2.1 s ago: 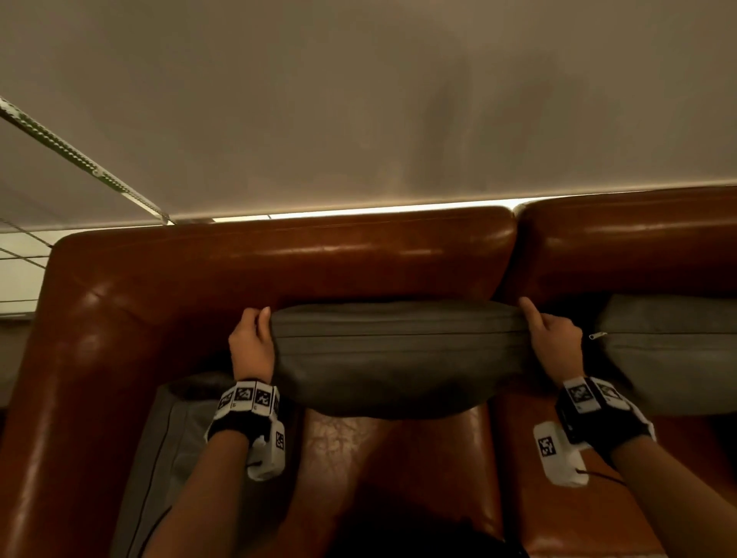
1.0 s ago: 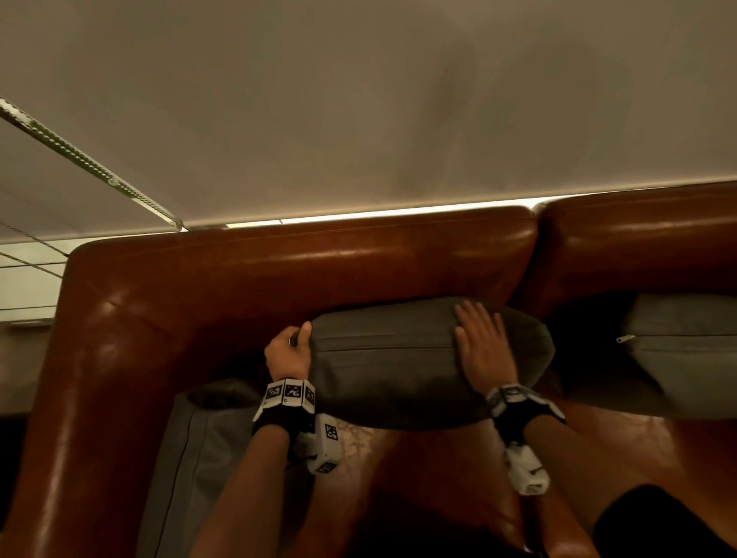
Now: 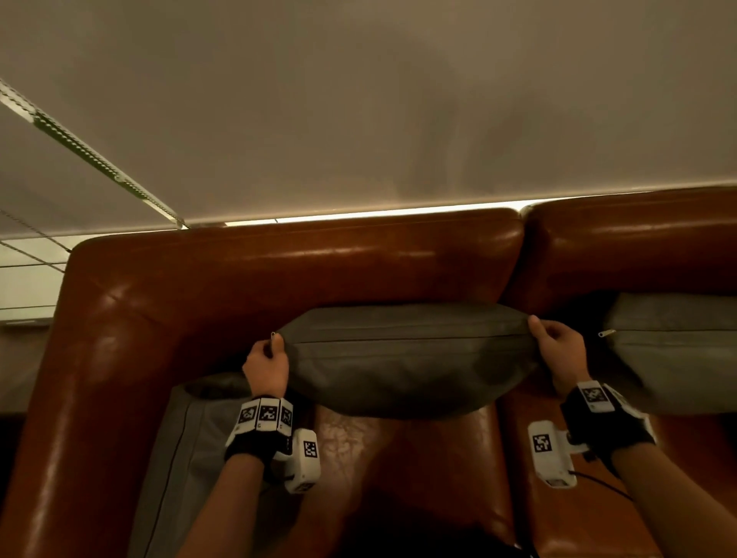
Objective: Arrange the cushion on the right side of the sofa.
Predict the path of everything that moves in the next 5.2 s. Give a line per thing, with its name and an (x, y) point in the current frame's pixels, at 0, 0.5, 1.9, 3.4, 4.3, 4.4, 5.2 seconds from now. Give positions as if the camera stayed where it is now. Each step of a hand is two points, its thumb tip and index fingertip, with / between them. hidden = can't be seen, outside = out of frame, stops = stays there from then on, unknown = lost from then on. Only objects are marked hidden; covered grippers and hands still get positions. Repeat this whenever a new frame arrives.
gray zippered cushion: (409, 357) (414, 354) (411, 358) (413, 358) (409, 360) (408, 360) (433, 329)
left hand: (274, 332)/(273, 342) (284, 316)/(283, 330) (274, 347)/(264, 350) (285, 332)/(281, 336) (280, 347)/(275, 357) (275, 361)/(267, 360) unknown
right hand: (531, 316)/(525, 326) (527, 291)/(519, 307) (544, 320)/(540, 333) (535, 309)/(534, 326) (542, 325)/(539, 346) (544, 324)/(542, 344) (234, 441)/(233, 416)

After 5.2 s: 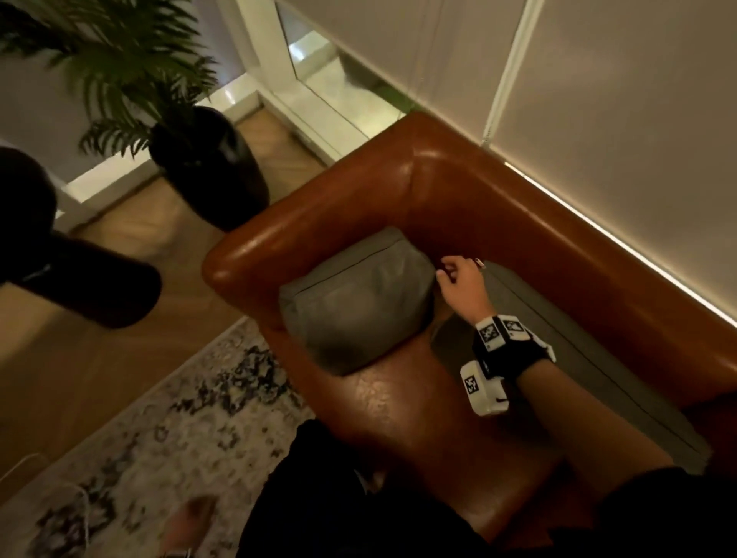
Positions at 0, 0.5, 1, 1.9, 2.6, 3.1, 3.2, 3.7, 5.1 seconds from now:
gray zippered cushion: (359, 301) (352, 294) (324, 355) (316, 365) (310, 337) (357, 341) (355, 338) (344, 330) (322, 340)
right hand: (439, 271)/(442, 262) (388, 249)/(408, 250) (370, 374)/(362, 369) (402, 376)/(396, 375) (333, 287)/(318, 291) (328, 338)/(327, 328) (384, 330)/(396, 318) (440, 308)/(436, 316) (416, 303)/(421, 315)

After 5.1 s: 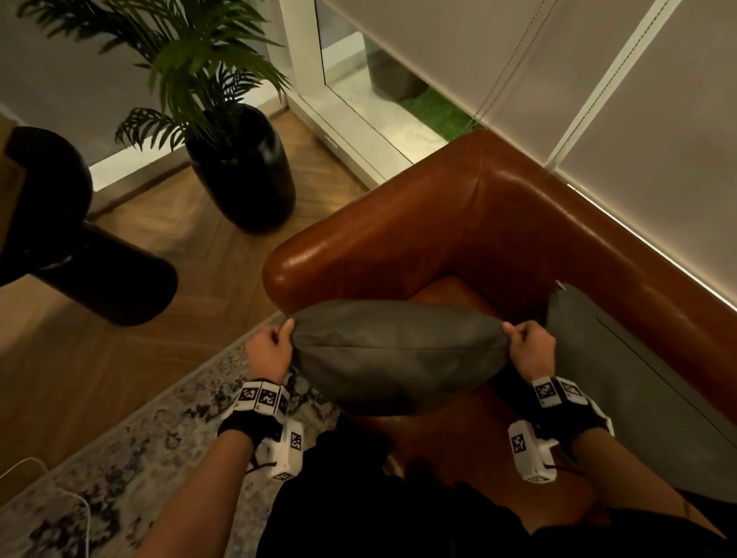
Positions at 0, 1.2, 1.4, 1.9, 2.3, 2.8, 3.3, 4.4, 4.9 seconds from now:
gray zippered cushion: (397, 354) (374, 341) (319, 332) (374, 359) (382, 367) (379, 375) (376, 364) (367, 361) (375, 366)
left hand: (289, 319)/(282, 346) (321, 312)/(297, 298) (412, 339)/(397, 299) (304, 323)/(289, 327) (289, 326)/(291, 337) (305, 343)/(291, 337) (272, 327)/(269, 333) (273, 329)/(257, 348) (279, 335)/(279, 353)
right hand: (509, 323)/(512, 335) (458, 322)/(476, 303) (402, 317)/(395, 326) (452, 347)/(450, 348) (454, 349)/(474, 339) (479, 360)/(487, 387) (478, 350)/(485, 352) (465, 352)/(473, 367) (478, 362)/(478, 375)

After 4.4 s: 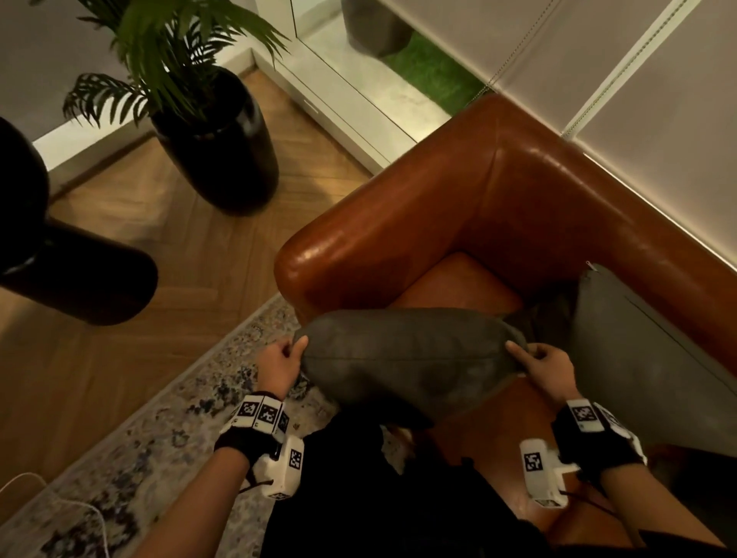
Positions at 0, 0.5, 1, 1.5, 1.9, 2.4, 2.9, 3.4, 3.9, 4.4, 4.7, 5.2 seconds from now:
gray zippered cushion: (409, 362) (417, 366) (412, 368) (460, 330) (464, 284) (430, 284) (438, 271) (439, 270) (454, 283) (453, 277) (457, 284) (461, 272)
left hand: (303, 336)/(291, 359) (312, 342)/(312, 360) (283, 371)/(278, 376) (350, 404)/(337, 408) (399, 330)/(414, 347) (349, 295)/(343, 313) (392, 299)/(375, 258) (417, 279)/(391, 246) (433, 321)/(426, 287) (427, 305)/(391, 281) (379, 322)/(373, 344) (368, 305)/(367, 323)
right hand: (507, 344)/(515, 358) (521, 353)/(519, 365) (536, 339)/(548, 354) (502, 273)/(524, 282) (401, 348)/(396, 345) (470, 325)/(451, 276) (469, 311)/(431, 309) (450, 324)/(425, 325) (470, 286)/(444, 256) (476, 282)/(459, 224) (516, 215)/(532, 227) (529, 197)/(542, 210)

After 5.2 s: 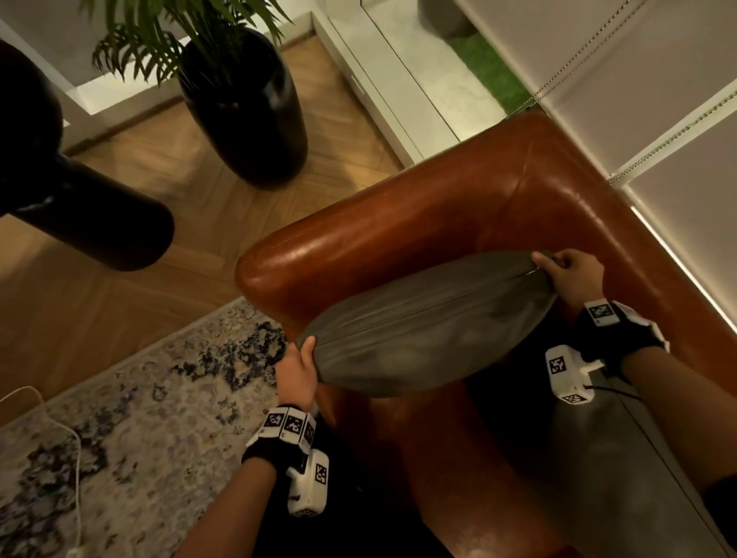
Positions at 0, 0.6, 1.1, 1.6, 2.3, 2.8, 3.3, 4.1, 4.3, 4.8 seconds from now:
gray zippered cushion: (426, 323) (430, 312) (444, 310) (426, 316) (431, 319) (429, 323) (429, 329) (433, 328) stops
left hand: (311, 338)/(309, 355) (301, 325)/(305, 333) (333, 314)/(342, 333) (337, 310)/(330, 326) (313, 333)/(313, 356) (495, 335)/(492, 303) (308, 353)/(291, 356) (311, 344)/(324, 358) (311, 335)/(326, 357) (313, 349)/(319, 362)
right hand: (533, 253)/(548, 271) (538, 232)/(542, 243) (396, 330)/(384, 304) (496, 273)/(503, 253) (551, 259)/(542, 263) (555, 267)/(552, 274) (546, 269)/(547, 277) (545, 260)/(545, 273) (544, 264)/(545, 276) (560, 266)/(560, 278)

